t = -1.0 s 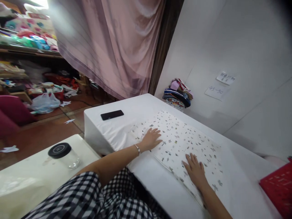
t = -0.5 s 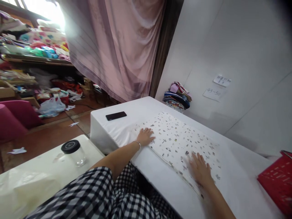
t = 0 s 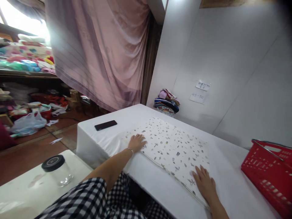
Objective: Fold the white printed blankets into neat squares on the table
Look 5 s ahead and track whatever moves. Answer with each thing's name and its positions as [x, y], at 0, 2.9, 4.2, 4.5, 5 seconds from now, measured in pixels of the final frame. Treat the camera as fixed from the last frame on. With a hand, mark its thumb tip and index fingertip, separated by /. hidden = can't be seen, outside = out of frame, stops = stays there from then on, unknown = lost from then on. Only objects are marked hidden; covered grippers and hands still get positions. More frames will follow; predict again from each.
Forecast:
white printed blanket: [172, 148] [163, 144] [165, 147] [164, 146] [170, 148]
left hand: [145, 142]/[145, 138] [130, 130]/[127, 132] [128, 133]/[126, 134] [127, 134]/[126, 135] [129, 132]/[126, 134]
right hand: [194, 173]/[196, 167] [208, 194]/[213, 193] [210, 194]/[215, 189] [193, 188]/[195, 179] [189, 187]/[190, 180]

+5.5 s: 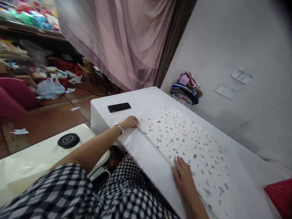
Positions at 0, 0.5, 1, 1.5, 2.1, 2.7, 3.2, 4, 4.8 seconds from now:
white printed blanket: [187, 146] [187, 146] [187, 145] [188, 144] [186, 144] [184, 143] [183, 142] [191, 146] [200, 151]
left hand: [139, 123]/[139, 123] [135, 123]/[137, 122] [137, 126]/[140, 127] [136, 124]/[139, 124] [143, 121]/[143, 120] [146, 121]/[143, 121] [149, 118]/[144, 118] unknown
right hand: [174, 170]/[173, 161] [168, 159]/[166, 153] [166, 155]/[164, 152] [165, 156]/[162, 152] [165, 156]/[161, 152] [165, 156]/[161, 153] [168, 153]/[168, 145] [182, 142]/[181, 138] [207, 157]/[203, 157]

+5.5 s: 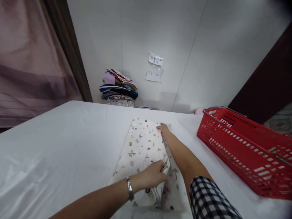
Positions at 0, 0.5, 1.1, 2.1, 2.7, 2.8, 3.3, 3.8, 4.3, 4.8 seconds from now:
white printed blanket: [146, 155] [154, 152] [156, 154] [159, 158] [158, 158] [158, 158] [155, 158] stops
left hand: [166, 179]/[166, 173] [190, 181]/[188, 174] [190, 213]/[193, 205] [146, 205]/[148, 187] [164, 197]/[162, 182] [157, 193]/[160, 181] [120, 190]/[126, 180] [119, 192]/[124, 180] [118, 197]/[123, 182] [120, 190]/[121, 173]
right hand: [156, 125]/[158, 122] [171, 128]/[174, 123] [174, 133]/[178, 127] [194, 181]/[195, 161] [194, 168]/[194, 150] [195, 167]/[194, 150] [185, 191]/[186, 171] [184, 195]/[188, 172] [184, 193]/[188, 173] [184, 195]/[190, 177]

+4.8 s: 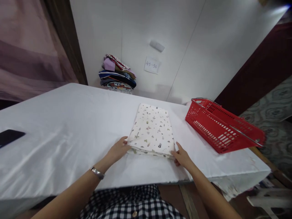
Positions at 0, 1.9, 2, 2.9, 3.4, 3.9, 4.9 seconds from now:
white printed blanket: [152, 130] [134, 129] [137, 122] [141, 119] [139, 129] [138, 132] [139, 129]
left hand: [130, 145]/[128, 138] [103, 111]/[99, 111] [110, 103]/[106, 103] [106, 127]/[114, 123] [91, 136]/[100, 127] [85, 134]/[89, 128] [97, 132]/[98, 135]
right hand: [172, 151]/[177, 142] [156, 112]/[157, 112] [159, 111]/[159, 112] [166, 127]/[169, 124] [166, 145]/[168, 139] [162, 155]/[159, 148] [163, 156]/[160, 149]

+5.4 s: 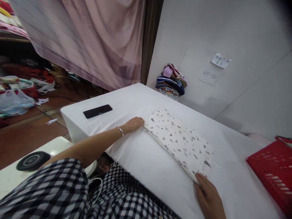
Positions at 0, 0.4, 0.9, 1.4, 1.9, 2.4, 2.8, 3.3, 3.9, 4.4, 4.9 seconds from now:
white printed blanket: [178, 139] [179, 138] [180, 138] [181, 138] [179, 137] [179, 139] [180, 136] [179, 134] [180, 134] [186, 121] [179, 133]
right hand: [197, 187]/[196, 176] [197, 184]/[195, 174] [203, 178]/[198, 171] [207, 173]/[203, 165] [208, 171]/[204, 162] [211, 166]/[208, 158] [214, 161]/[211, 154] [213, 160]/[208, 154] [216, 152]/[211, 148] [246, 122]/[244, 117] [207, 175]/[200, 166]

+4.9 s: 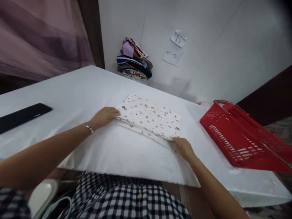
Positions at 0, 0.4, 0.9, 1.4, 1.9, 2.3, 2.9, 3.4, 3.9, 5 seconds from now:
white printed blanket: [148, 119] [145, 122] [144, 123] [145, 124] [144, 123] [144, 123] [146, 123] [146, 123] [147, 122] [151, 121]
left hand: [115, 116]/[120, 115] [112, 117]/[118, 116] [111, 118]/[117, 118] [116, 121]/[124, 120] [132, 127]/[137, 127] [116, 122]/[120, 121] [102, 118]/[108, 116] [119, 108]/[114, 111] [118, 109]/[114, 108] [122, 110]/[124, 108]
right hand: [177, 144]/[172, 139] [176, 149]/[170, 145] [175, 151]/[169, 147] [170, 150]/[166, 145] [160, 145]/[157, 139] [159, 149]/[157, 140] stops

